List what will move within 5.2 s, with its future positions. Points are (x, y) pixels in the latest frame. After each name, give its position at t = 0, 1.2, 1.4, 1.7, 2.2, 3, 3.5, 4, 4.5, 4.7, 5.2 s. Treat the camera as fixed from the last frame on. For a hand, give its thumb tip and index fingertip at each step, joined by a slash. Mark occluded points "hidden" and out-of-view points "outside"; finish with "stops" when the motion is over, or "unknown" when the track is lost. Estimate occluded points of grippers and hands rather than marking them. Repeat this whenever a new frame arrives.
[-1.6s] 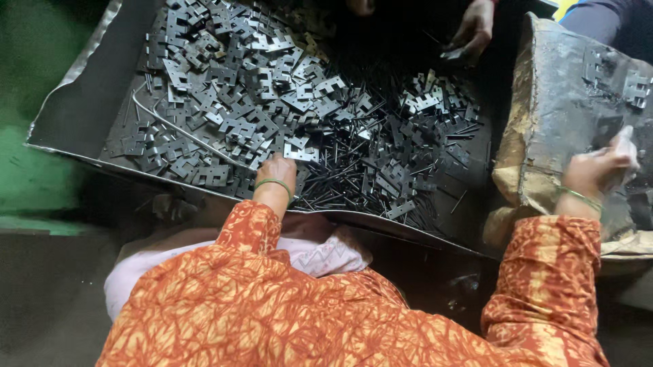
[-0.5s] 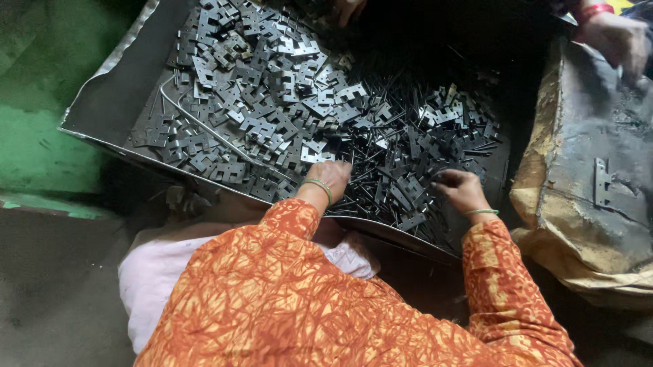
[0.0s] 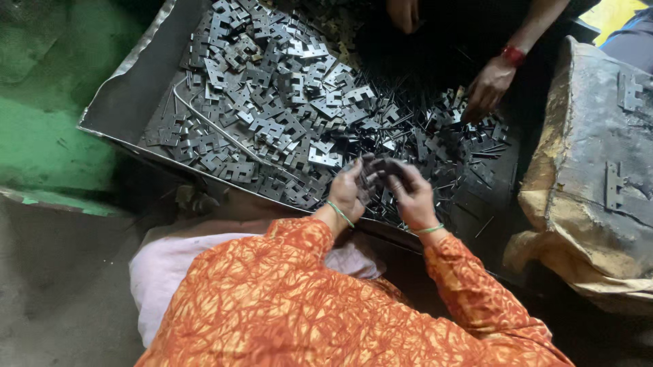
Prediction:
notched steel hinge leaf: (367, 178) (615, 182) (615, 182) hidden hidden hidden hidden hidden hidden hidden hidden
notched steel hinge leaf: (375, 175) (617, 183) (617, 183) hidden hidden hidden hidden hidden hidden hidden hidden
notched steel hinge leaf: hidden (307, 119) (325, 134) (349, 156) (383, 185) (615, 187) stops
notched steel hinge leaf: hidden hidden hidden (433, 180) (389, 189) (616, 188) stops
notched steel hinge leaf: hidden hidden hidden hidden hidden hidden (353, 138) (361, 148) (387, 176) (522, 158) (631, 201)
notched steel hinge leaf: hidden hidden hidden hidden hidden hidden (437, 194) (460, 175) (397, 184) (524, 162) (632, 202)
left hand: (355, 152)/(365, 153) (323, 126)/(334, 126) (363, 180)/(361, 172) (381, 194)/(378, 188) (369, 145)/(380, 158) (330, 154)/(323, 154) (358, 145)/(365, 141) (377, 155)/(373, 155) (384, 161)/(386, 168) (345, 184)/(340, 175) (317, 183)/(320, 182)
right hand: (392, 179)/(392, 162) (441, 204)/(431, 171) (423, 216)/(427, 182) (431, 185)/(434, 179) (393, 190)/(393, 172) (435, 186)/(445, 172) (435, 198)/(434, 189) (455, 180)/(458, 164) (401, 191)/(403, 162) (524, 163)/(534, 145) (560, 170)/(563, 157)

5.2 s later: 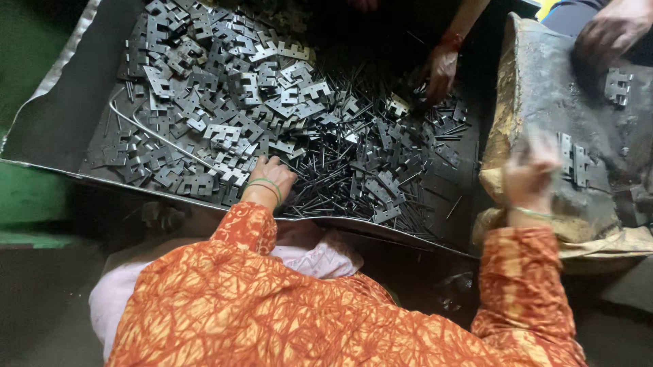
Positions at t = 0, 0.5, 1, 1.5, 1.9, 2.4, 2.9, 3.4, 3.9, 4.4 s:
notched steel hinge leaf: hidden (264, 121) hidden hidden hidden (335, 179) (561, 131) (558, 152) stops
notched steel hinge leaf: hidden (389, 180) (396, 164) (400, 159) (389, 165) (350, 170) (562, 132) (559, 153) stops
notched steel hinge leaf: hidden hidden hidden hidden hidden hidden hidden (278, 135) (300, 164) (331, 187)
notched steel hinge leaf: hidden hidden hidden hidden hidden hidden hidden (386, 181) (388, 177) (337, 189)
left hand: (286, 183)/(289, 181) (297, 133)/(304, 124) (326, 181)/(327, 176) (327, 180)/(331, 171) (322, 175)/(323, 165) (316, 146)/(333, 149) (277, 179)/(276, 163) (288, 139)/(281, 137) (307, 140)/(312, 140) (320, 144)/(347, 167)
right hand: (516, 143)/(517, 130) (392, 186)/(396, 171) (405, 169)/(401, 157) (406, 168)/(401, 160) (398, 171)/(391, 164) (359, 177)/(356, 156) (548, 153)/(567, 126) (386, 196)/(388, 177) (388, 174)/(385, 166) (345, 201)/(328, 186)

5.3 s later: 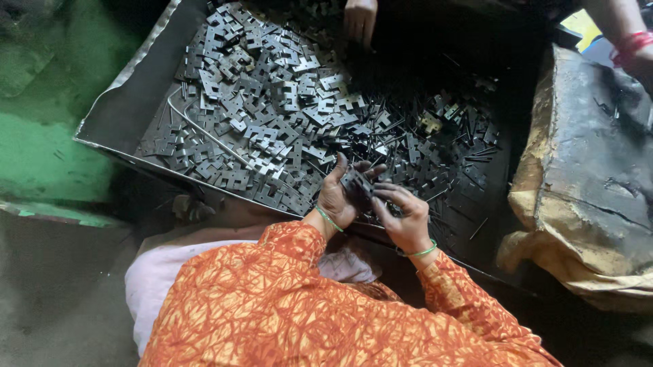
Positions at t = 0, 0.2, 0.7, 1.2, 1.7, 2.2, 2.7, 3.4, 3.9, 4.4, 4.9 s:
notched steel hinge leaf: (355, 188) (355, 192) (354, 197) (356, 188) (614, 178) (605, 188) (605, 188) hidden hidden hidden hidden
notched steel hinge leaf: (360, 190) (358, 194) (364, 196) (359, 190) (616, 179) (606, 189) (606, 189) hidden hidden hidden hidden
notched steel hinge leaf: hidden hidden hidden hidden hidden (344, 168) (343, 164) (321, 147) (402, 183) (493, 182) (602, 181)
notched steel hinge leaf: hidden hidden hidden hidden hidden hidden (434, 187) (400, 178) (402, 170) (494, 175) (603, 182)
left hand: (337, 152)/(367, 164) (338, 155)/(367, 164) (334, 159)/(367, 169) (333, 153)/(360, 164) (306, 171)/(304, 162) (326, 157)/(324, 153) (341, 174)/(346, 168) (345, 159)/(345, 156) (379, 185)/(370, 176) (315, 181)/(317, 178) (323, 184)/(325, 179)
right hand: (374, 202)/(375, 191) (369, 201)/(371, 195) (371, 201)/(380, 187) (369, 204)/(370, 187) (608, 179)/(616, 179) (405, 218)/(403, 200) (437, 194)/(430, 185) (405, 182)/(407, 166) (422, 188)/(421, 167) (580, 181)/(601, 157) (406, 189)/(402, 166)

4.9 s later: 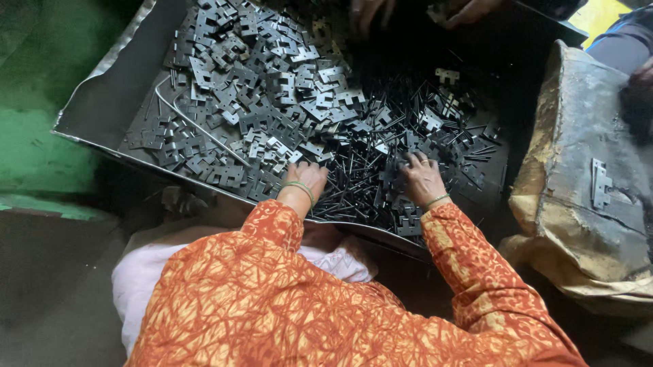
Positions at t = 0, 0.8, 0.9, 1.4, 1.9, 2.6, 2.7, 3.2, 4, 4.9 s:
notched steel hinge leaf: hidden (290, 154) (286, 158) (336, 164) (363, 176) (555, 148) (624, 180) (601, 189) (601, 189) hidden
notched steel hinge leaf: hidden hidden hidden (394, 155) (398, 144) (557, 150) (625, 181) (602, 190) (602, 190) hidden
notched steel hinge leaf: hidden hidden hidden hidden hidden hidden hidden hidden (311, 139) (359, 190)
notched steel hinge leaf: hidden hidden hidden hidden hidden hidden hidden (398, 182) (414, 181) (367, 193)
left hand: (319, 179)/(321, 174) (285, 123)/(294, 124) (287, 123)/(296, 130) (354, 167)/(343, 169) (385, 168)/(389, 170) (338, 198)/(336, 177) (327, 190)/(332, 176) (339, 185)/(338, 178) (324, 152)/(316, 142) (349, 155)/(360, 164)
right hand: (403, 186)/(400, 162) (371, 173)/(349, 157) (372, 172)/(356, 157) (390, 152)/(384, 141) (400, 154)/(397, 140) (549, 161)/(561, 145) (607, 166)/(620, 150) (393, 195)/(396, 173) (418, 190)/(417, 172) (369, 189)/(369, 168)

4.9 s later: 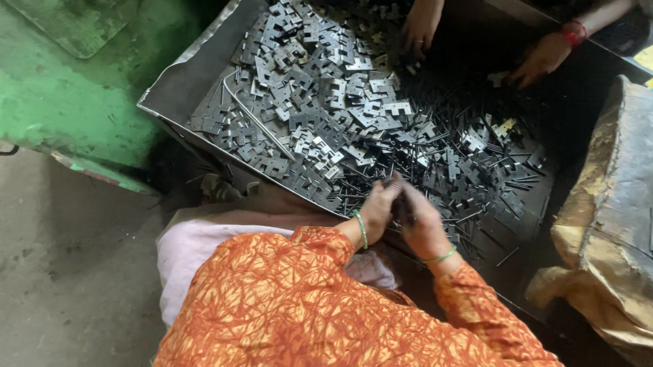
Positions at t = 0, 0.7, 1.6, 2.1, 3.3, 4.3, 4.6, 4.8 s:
notched steel hinge leaf: (396, 202) outside hidden hidden hidden hidden hidden hidden
notched steel hinge leaf: (403, 206) outside hidden hidden hidden hidden hidden hidden
notched steel hinge leaf: hidden hidden (349, 144) hidden outside outside stops
notched steel hinge leaf: hidden hidden (442, 229) (444, 177) outside outside stops
left hand: (390, 166)/(400, 176) (341, 189)/(346, 177) (360, 155)/(357, 135) (376, 185)/(367, 177) (360, 207)/(357, 187) (379, 170)/(373, 167) (380, 181)/(379, 174) (389, 181)/(384, 171)
right hand: (405, 203)/(408, 182) (637, 228)/outside (428, 236)/(437, 217) (456, 189)/(458, 175) outside (441, 225)/(441, 206) (454, 214)/(458, 207) (446, 210)/(448, 208)

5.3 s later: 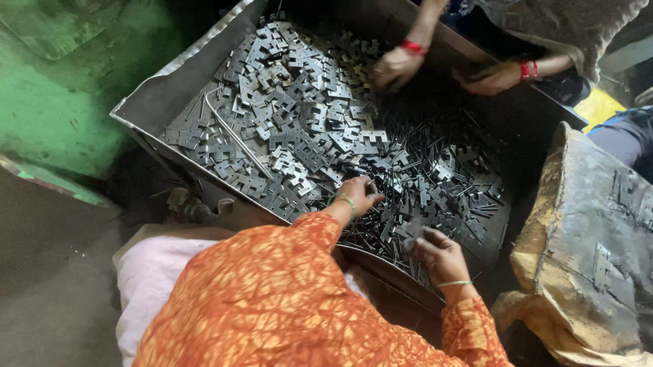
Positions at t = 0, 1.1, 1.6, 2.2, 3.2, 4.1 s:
notched steel hinge leaf: (371, 189) (615, 270) (608, 276) stops
notched steel hinge leaf: (412, 233) (615, 271) (609, 277) stops
left hand: (381, 197)/(372, 192) (342, 190)/(343, 187) (342, 200)/(343, 193) (333, 198)/(337, 195) (341, 196)/(333, 193) (359, 200)/(359, 190)
right hand: (419, 241)/(418, 227) (612, 286)/(626, 266) (402, 225)/(383, 203) (427, 203)/(422, 198) (378, 221)/(374, 213) (400, 223)/(404, 203)

